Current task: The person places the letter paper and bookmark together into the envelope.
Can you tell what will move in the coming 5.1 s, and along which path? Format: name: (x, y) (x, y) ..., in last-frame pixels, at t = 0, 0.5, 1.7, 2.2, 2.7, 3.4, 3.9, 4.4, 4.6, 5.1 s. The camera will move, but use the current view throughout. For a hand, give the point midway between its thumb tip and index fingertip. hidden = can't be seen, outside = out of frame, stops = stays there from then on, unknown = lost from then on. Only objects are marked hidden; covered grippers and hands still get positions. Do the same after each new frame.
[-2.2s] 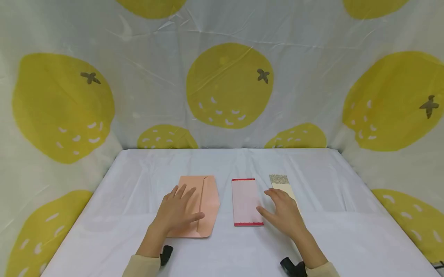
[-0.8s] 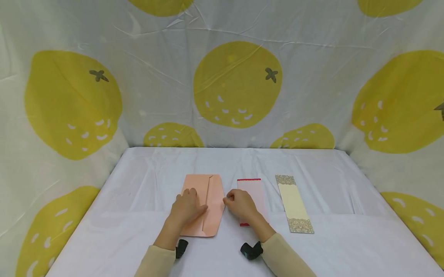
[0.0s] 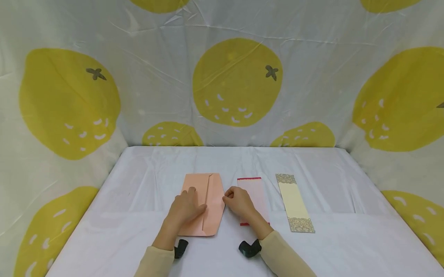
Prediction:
right hand: (229, 199) (229, 197) (229, 197) (229, 197) (229, 195) (245, 188) (262, 186) (269, 190) (268, 191) (267, 193)

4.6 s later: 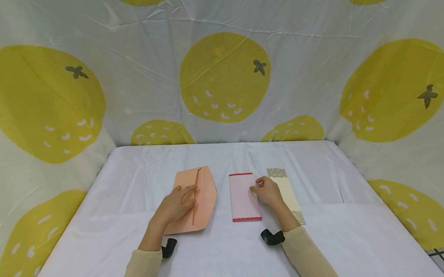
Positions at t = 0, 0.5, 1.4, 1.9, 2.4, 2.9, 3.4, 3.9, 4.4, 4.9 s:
pink letter paper with red edges: (244, 197) (244, 197) (244, 194) (241, 191) (236, 190) (227, 191) (219, 193) (212, 194) (207, 195) (203, 196)
right hand: (259, 187) (259, 188) (259, 185) (257, 180) (251, 179) (242, 179) (234, 180) (227, 182) (222, 182) (216, 184)

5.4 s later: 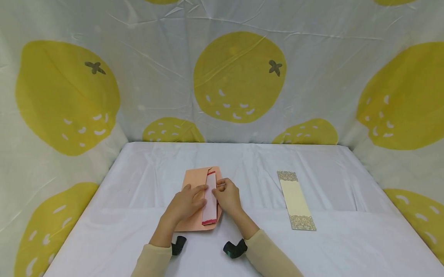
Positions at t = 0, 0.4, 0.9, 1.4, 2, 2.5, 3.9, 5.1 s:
right hand: (219, 187) (219, 186) (215, 188) (212, 189) (212, 195) (217, 196) (263, 188) (308, 192)

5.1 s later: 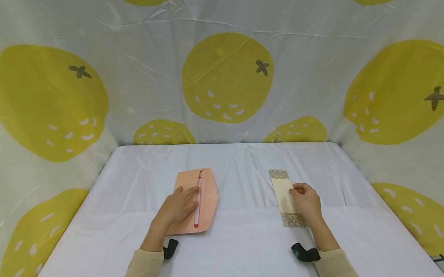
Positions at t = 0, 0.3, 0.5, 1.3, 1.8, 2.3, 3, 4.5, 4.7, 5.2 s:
cream bookmark with patterned ends: (287, 197) (287, 197) (287, 197) (286, 197) (286, 197) (287, 195) (268, 192) (220, 193) (216, 195) (211, 197)
right hand: (298, 189) (302, 190) (303, 191) (296, 195) (296, 196) (300, 192) (283, 188) (234, 190) (230, 191) (225, 194)

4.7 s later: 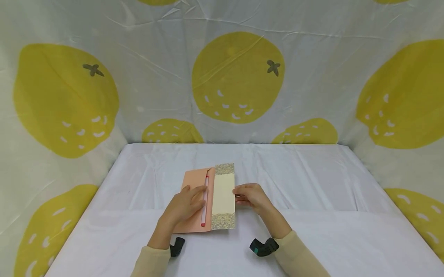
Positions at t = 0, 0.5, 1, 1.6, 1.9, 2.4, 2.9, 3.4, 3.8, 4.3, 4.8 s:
cream bookmark with patterned ends: (223, 195) (219, 197) (219, 197) (219, 197) (219, 198) (217, 197) (214, 198) (210, 199) (208, 200) stops
right hand: (238, 192) (233, 195) (232, 194) (233, 196) (234, 196) (231, 194) (225, 195) (218, 196) (215, 196) (213, 195) (211, 196)

